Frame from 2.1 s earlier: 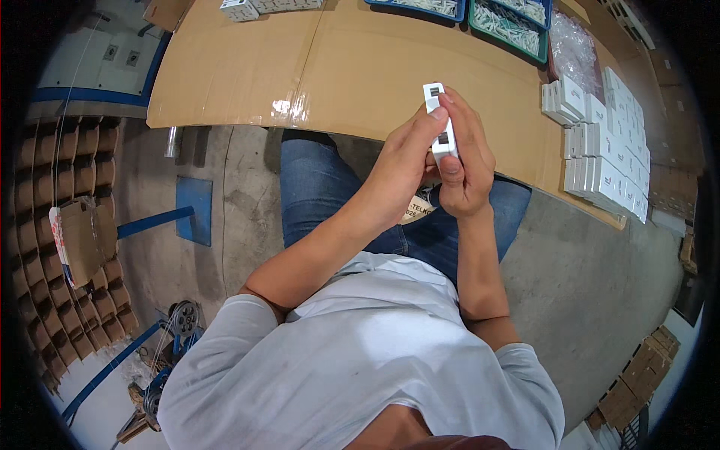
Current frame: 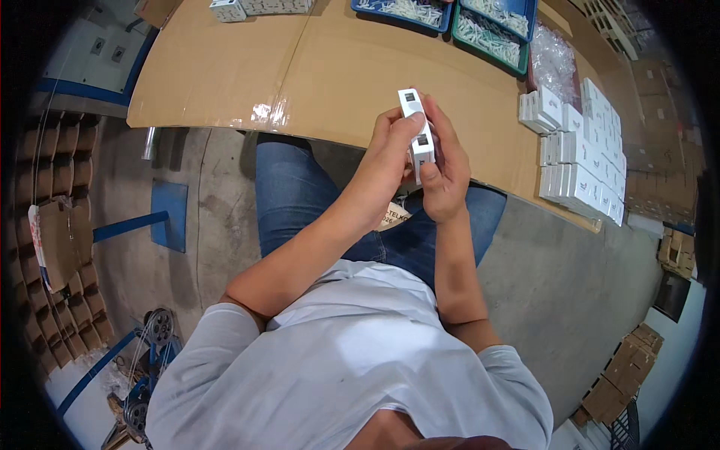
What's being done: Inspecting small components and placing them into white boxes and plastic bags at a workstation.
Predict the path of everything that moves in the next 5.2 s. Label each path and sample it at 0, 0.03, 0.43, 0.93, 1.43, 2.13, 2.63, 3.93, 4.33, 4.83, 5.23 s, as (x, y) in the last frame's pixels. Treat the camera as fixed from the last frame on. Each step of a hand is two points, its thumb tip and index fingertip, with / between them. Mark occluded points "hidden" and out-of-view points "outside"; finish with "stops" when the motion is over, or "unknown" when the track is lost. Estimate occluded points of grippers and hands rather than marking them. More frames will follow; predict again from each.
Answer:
left hand: (411, 112)/(422, 120) (411, 112)/(421, 118) (428, 121)/(420, 110) (418, 122)/(418, 112) (413, 127)/(416, 116) (412, 126)/(413, 115) (407, 122)/(410, 114) (429, 134)/(413, 123) (427, 137)/(411, 120) (402, 107)/(429, 122) (406, 119)/(427, 121)
right hand: (429, 161)/(421, 105) (429, 161)/(423, 104) (438, 176)/(430, 102) (419, 172)/(420, 107) (433, 162)/(415, 115) (437, 158)/(413, 116) (439, 159)/(413, 110) (454, 128)/(422, 93) (442, 134)/(426, 95) (398, 162)/(414, 103) (408, 168)/(417, 109)

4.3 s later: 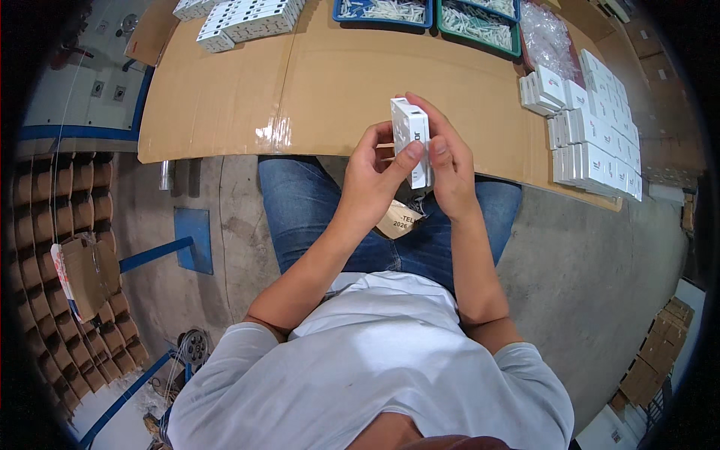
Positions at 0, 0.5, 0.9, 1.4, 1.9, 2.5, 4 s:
small white plastic box with two square ports: (412, 141) (402, 140) (405, 141) (402, 140) (398, 139) (399, 142) (393, 130)
left hand: (418, 143)/(405, 126) (389, 116)/(421, 125) (394, 128)/(419, 125) (396, 131)/(411, 122) (390, 129)/(411, 125) (389, 130)/(406, 130) (392, 128)/(379, 107)
right hand: (431, 138)/(412, 99) (391, 173)/(401, 109) (401, 178)/(404, 115) (409, 179)/(400, 114) (411, 175)/(399, 112) (424, 168)/(399, 120) (456, 131)/(419, 94)

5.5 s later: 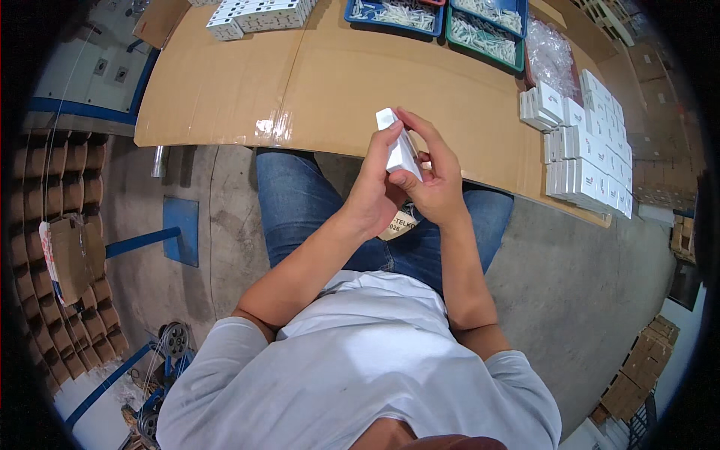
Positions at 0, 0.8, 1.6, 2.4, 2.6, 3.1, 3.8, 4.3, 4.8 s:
small white plastic box with two square ports: (401, 146) (401, 139) (405, 140) (408, 139) (406, 136) (417, 132) (424, 134) (420, 135) (407, 140)
left hand: (394, 122)/(417, 131) (391, 128)/(417, 132) (396, 133)/(414, 135) (395, 132)/(416, 133) (395, 125)/(415, 131) (416, 131)/(419, 124) (414, 128)/(432, 129) (415, 134)/(424, 125) (400, 129)/(416, 125)
right hand: (388, 180)/(401, 115) (398, 172)/(403, 119) (403, 178)/(406, 121) (413, 174)/(409, 120) (406, 170)/(408, 116) (406, 168)/(419, 110) (420, 168)/(426, 117) (424, 167)/(421, 118) (442, 156)/(419, 108)

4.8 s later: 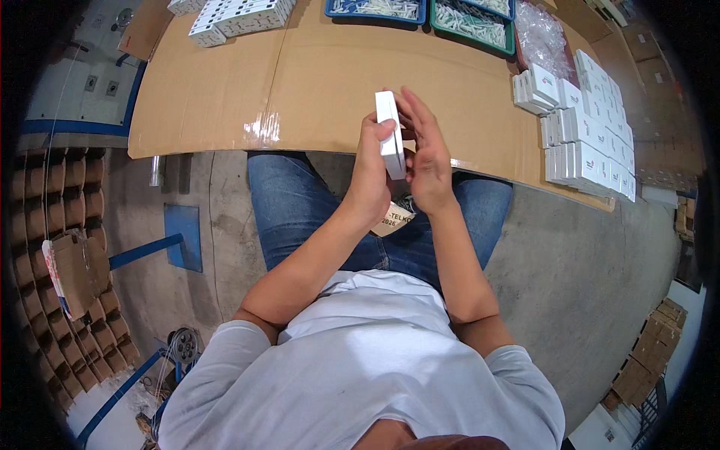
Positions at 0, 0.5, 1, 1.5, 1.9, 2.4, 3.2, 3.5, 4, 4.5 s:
small white plastic box with two square ports: (390, 133) (409, 141) (403, 129) (403, 128) (403, 127) (399, 133) (367, 137) (364, 135) (364, 135) (354, 119)
left hand: (382, 122)/(402, 117) (422, 167)/(392, 89) (395, 117)/(415, 117) (393, 121)/(418, 124) (395, 121)/(419, 125) (385, 120)/(412, 124) (341, 108)/(383, 107) (339, 108)/(371, 113) (336, 110)/(370, 114) (333, 108)/(361, 90)
right hand: (426, 146)/(401, 98) (407, 145)/(405, 97) (381, 170)/(397, 105) (388, 160)/(396, 108) (395, 157)/(397, 110) (402, 159)/(396, 109) (366, 166)/(369, 113) (363, 160)/(364, 114) (364, 162)/(361, 119) (367, 172)/(362, 126)

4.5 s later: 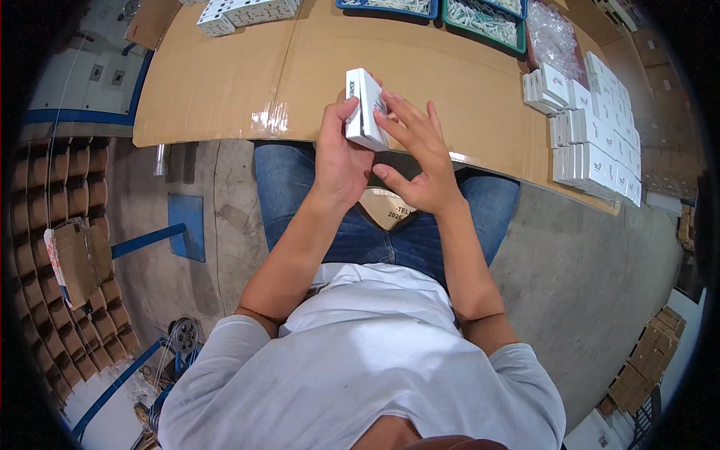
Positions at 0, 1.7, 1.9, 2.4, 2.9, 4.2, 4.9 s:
small white plastic box with two square ports: (366, 110) (382, 121) (380, 124) (384, 130) (393, 124) (400, 129) (403, 131)
left hand: (345, 98)/(374, 82) (367, 106)/(392, 91) (361, 105)/(393, 93) (350, 102)/(399, 114) (378, 108)/(405, 119) (390, 128)/(416, 125) (390, 132)/(418, 128)
right hand: (377, 164)/(374, 117) (374, 156)/(389, 103) (372, 155)/(381, 104) (384, 157)/(395, 107) (381, 158)/(398, 106) (396, 163)/(400, 104) (408, 164)/(404, 108)

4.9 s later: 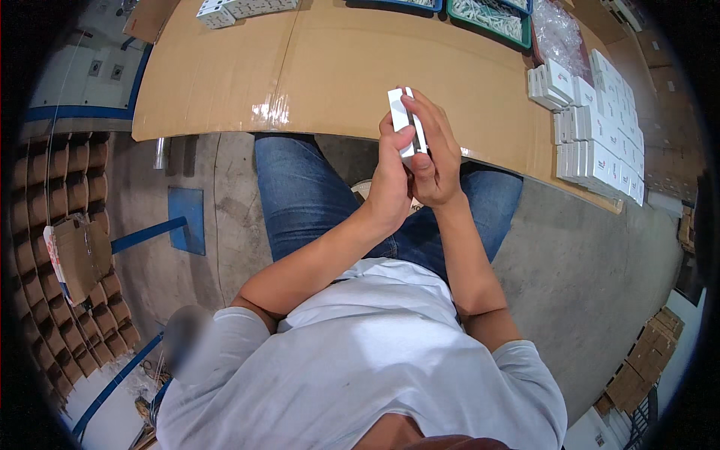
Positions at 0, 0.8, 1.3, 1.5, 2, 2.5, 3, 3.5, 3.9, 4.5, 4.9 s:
small white plastic box with two square ports: (407, 124) (412, 126) (406, 127) (408, 128) (407, 130) (390, 151) (383, 141) (395, 145) (400, 123) (392, 125) (390, 121)
left hand: (394, 124)/(422, 121) (399, 123)/(419, 115) (389, 116)/(421, 110) (392, 119)/(422, 112) (405, 143)/(413, 90) (397, 181)/(407, 155) (387, 157)/(389, 128) (344, 105)/(407, 121) (367, 106)/(404, 113) (378, 103)/(401, 112) (380, 104)/(408, 111)
right hand: (413, 157)/(408, 100) (423, 165)/(415, 94) (420, 132)/(420, 89) (418, 137)/(421, 91) (407, 154)/(429, 91) (389, 168)/(398, 129) (384, 160)/(400, 132) (401, 156)/(423, 122) (396, 143)/(412, 111) (385, 149)/(395, 98) (381, 165)/(391, 97)

